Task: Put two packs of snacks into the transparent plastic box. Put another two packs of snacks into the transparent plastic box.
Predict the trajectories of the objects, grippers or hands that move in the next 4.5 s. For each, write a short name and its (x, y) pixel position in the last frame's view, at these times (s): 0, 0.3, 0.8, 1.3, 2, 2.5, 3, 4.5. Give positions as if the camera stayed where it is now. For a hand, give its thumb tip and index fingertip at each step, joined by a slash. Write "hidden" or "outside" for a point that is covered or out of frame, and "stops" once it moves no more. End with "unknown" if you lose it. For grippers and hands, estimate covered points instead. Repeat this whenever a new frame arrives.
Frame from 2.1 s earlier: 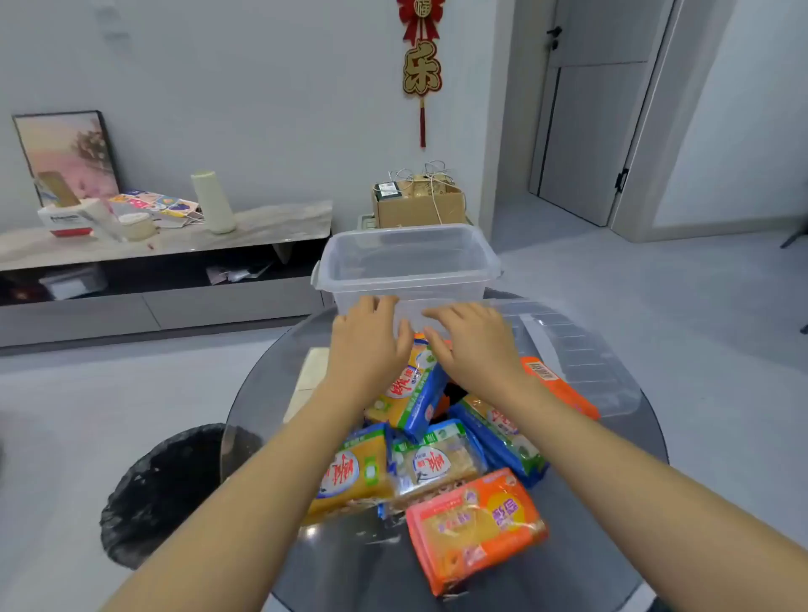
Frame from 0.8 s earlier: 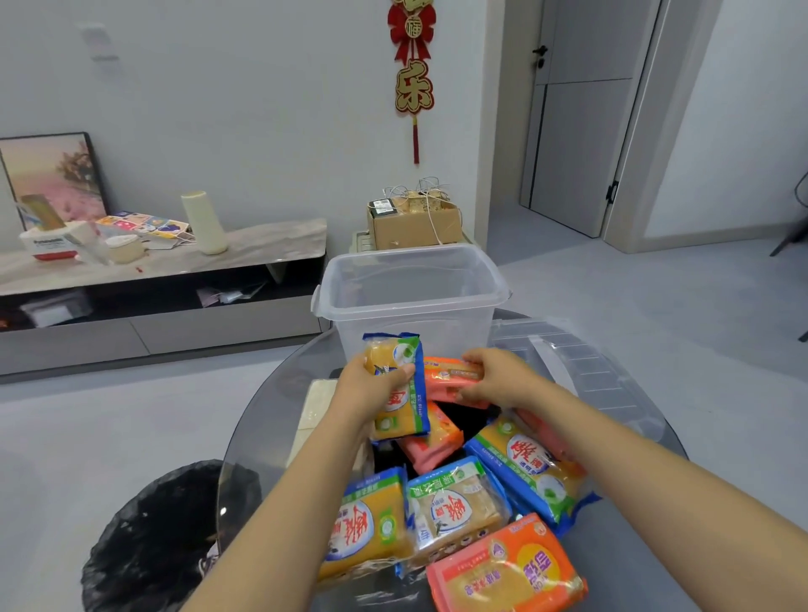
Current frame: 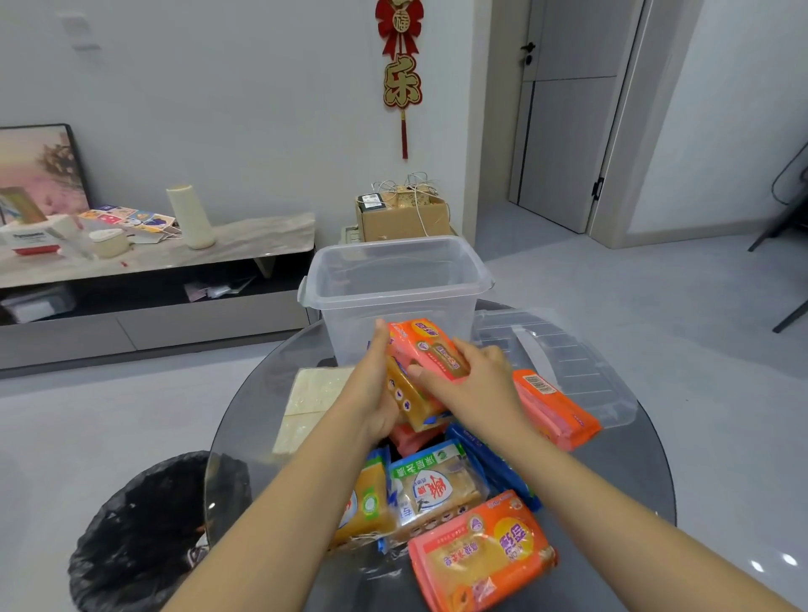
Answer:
blue and yellow pack: (414, 396) (416, 403) (416, 271) hidden hidden hidden hidden hidden
orange pack: (427, 350) (422, 356) (420, 229) (427, 285) (438, 303) (434, 295) stops
blue and yellow pack: (495, 464) (495, 464) (495, 464) (495, 464) (495, 464) (495, 464) (495, 464) (423, 379)
orange pack: (553, 408) (553, 408) (553, 408) (553, 408) (553, 408) (553, 408) (517, 385) (508, 353)
left hand: (392, 322)/(433, 343) (417, 338)/(423, 343) (420, 219)/(419, 227) (417, 281)/(414, 288) (432, 268)/(439, 298) (424, 253)/(434, 266) (467, 393)/(478, 404) (414, 324)/(427, 339)
right hand: (409, 364)/(443, 334) (436, 351)/(426, 346) (428, 228)/(423, 228) (434, 284)/(432, 281) (436, 266)/(434, 273) (461, 267)/(446, 259) (494, 376)/(492, 360) (499, 342)/(476, 345)

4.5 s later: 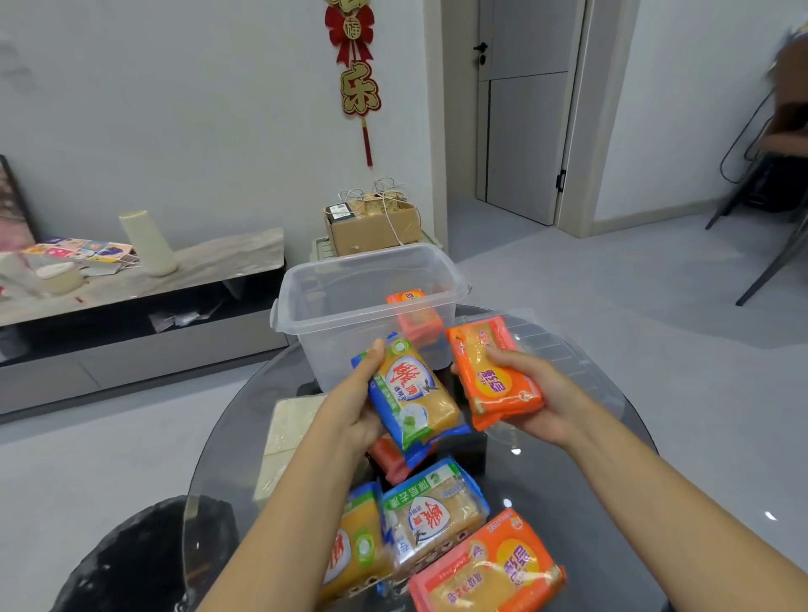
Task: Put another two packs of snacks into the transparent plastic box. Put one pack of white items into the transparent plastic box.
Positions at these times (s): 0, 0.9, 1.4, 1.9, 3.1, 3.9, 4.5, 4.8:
blue and yellow pack: (409, 394) (412, 381) (378, 294) (382, 372) hidden hidden hidden hidden
orange pack: (494, 370) (445, 358) (368, 237) (366, 311) (380, 329) stops
white wrapped pack: (290, 442) (290, 442) (290, 442) (290, 442) (321, 462) (308, 415) (335, 264) (342, 279)
left hand: (394, 344)/(408, 357) (437, 337)/(438, 332) (368, 228)/(369, 247) (357, 308)/(356, 315) (346, 374)/(341, 356) (319, 396)/(293, 375) (356, 230)/(333, 249) (361, 252)/(333, 260)
right hand: (483, 355)/(460, 358) (449, 331)/(433, 334) (371, 222)/(369, 236) (374, 297)/(369, 308) (370, 354)/(355, 349) (332, 382)/(323, 390) (357, 229)/(342, 240) (365, 224)/(353, 261)

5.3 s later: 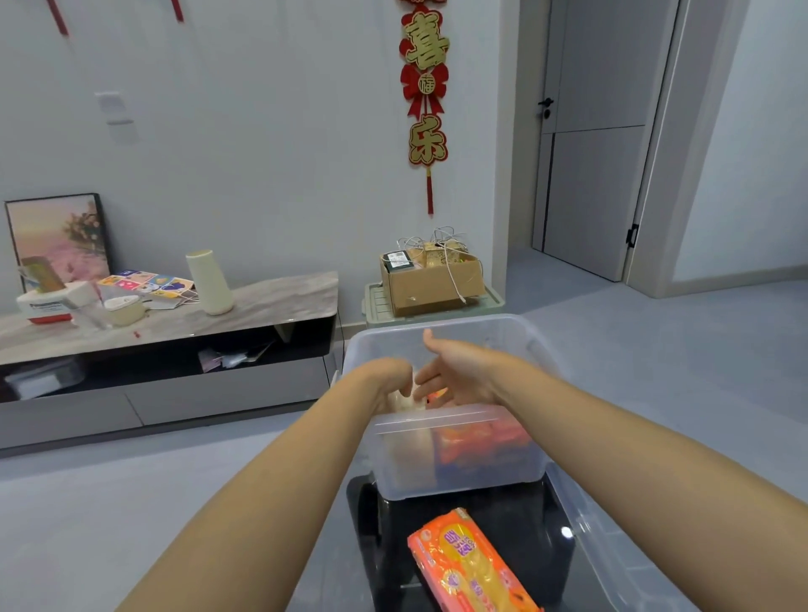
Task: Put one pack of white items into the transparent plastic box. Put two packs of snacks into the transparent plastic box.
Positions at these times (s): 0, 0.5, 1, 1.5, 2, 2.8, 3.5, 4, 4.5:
white wrapped pack: (407, 435) (412, 453) stops
blue and yellow pack: outside outside outside outside outside outside (523, 548) (493, 330) (462, 375)
blue and beige pack: outside outside outside outside outside (516, 600) outside (495, 381) hidden
left hand: (400, 388)/(397, 385) (421, 361)/(411, 337) (471, 574)/(470, 534) outside outside (425, 544)/(459, 554) (524, 539)/(517, 518) (486, 312)/(492, 328) (453, 366)/(455, 369)
right hand: (427, 330)/(420, 386) (448, 318)/(426, 348) (528, 524)/(493, 540) outside outside outside/(501, 604) (539, 507)/(498, 535) (503, 320)/(498, 334) (469, 376)/(469, 377)

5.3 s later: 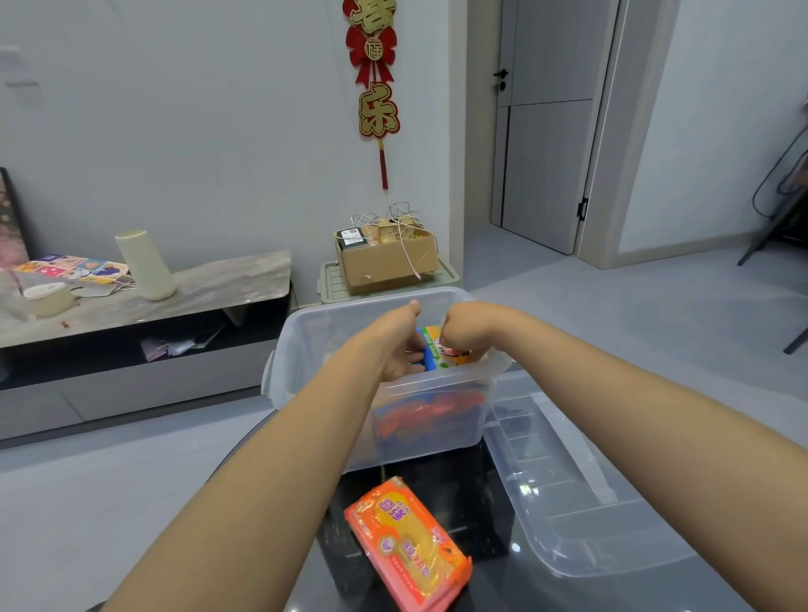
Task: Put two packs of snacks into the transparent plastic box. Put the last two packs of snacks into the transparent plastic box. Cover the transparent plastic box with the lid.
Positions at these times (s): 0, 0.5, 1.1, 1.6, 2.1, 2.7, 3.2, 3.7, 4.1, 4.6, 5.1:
orange pack: (408, 545) (408, 545) (404, 552) (392, 610) (389, 587) (356, 309) (351, 360) (326, 356) (337, 369) stops
large orange pack: outside outside outside outside (521, 574) (442, 294) (388, 347) (390, 353) stops
clear plastic lid with handle: (578, 464) (578, 464) (578, 464) (578, 464) (578, 464) (578, 464) (578, 464) (578, 464) (578, 464) (583, 463) (621, 454)
left hand: (417, 304)/(430, 345) (407, 362)/(436, 361) (425, 598)/(438, 549) outside outside/(381, 555) (389, 302)/(361, 295) (345, 353)/(344, 358) (360, 344)/(368, 351) (476, 423)/(487, 393) (542, 494)/(528, 458) (566, 470)/(551, 432)
right hand: (451, 337)/(452, 352) (475, 402)/(445, 380) outside outside outside/(549, 556) (439, 281)/(436, 266) (390, 340)/(401, 342) (395, 342)/(398, 331) (512, 420)/(495, 406) (571, 469)/(587, 451) (615, 443)/(628, 448)

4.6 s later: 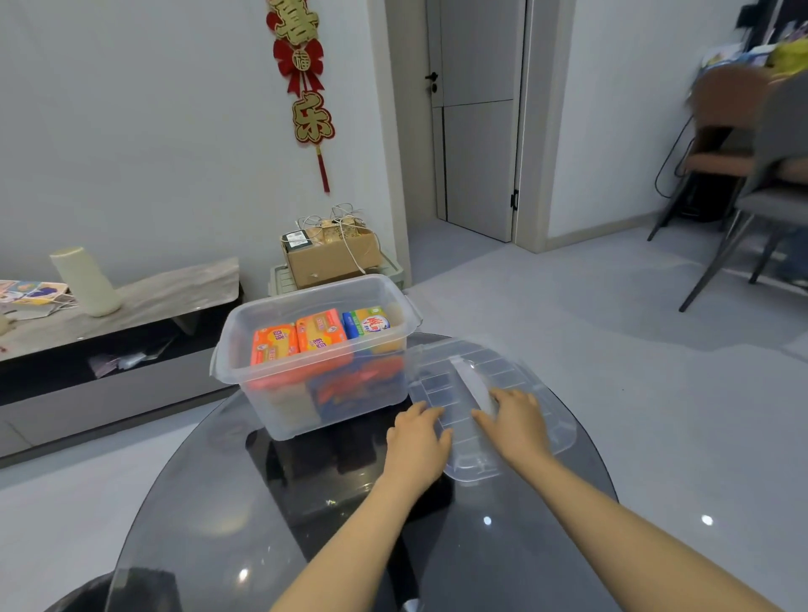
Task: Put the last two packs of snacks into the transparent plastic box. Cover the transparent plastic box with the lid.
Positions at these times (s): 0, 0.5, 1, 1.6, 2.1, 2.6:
clear plastic lid with handle: (482, 401) (507, 388) (475, 304) (321, 319) (309, 319) (314, 320)
left hand: (448, 426)/(441, 403) (462, 404)/(454, 379) (426, 327)/(416, 294) (269, 330)/(251, 312) (262, 334)/(241, 329) (251, 332)/(241, 327)
right hand: (474, 407)/(489, 394) (503, 382)/(515, 385) (468, 305)/(486, 312) (336, 310)/(334, 298) (332, 308)/(324, 301) (386, 297)/(392, 294)

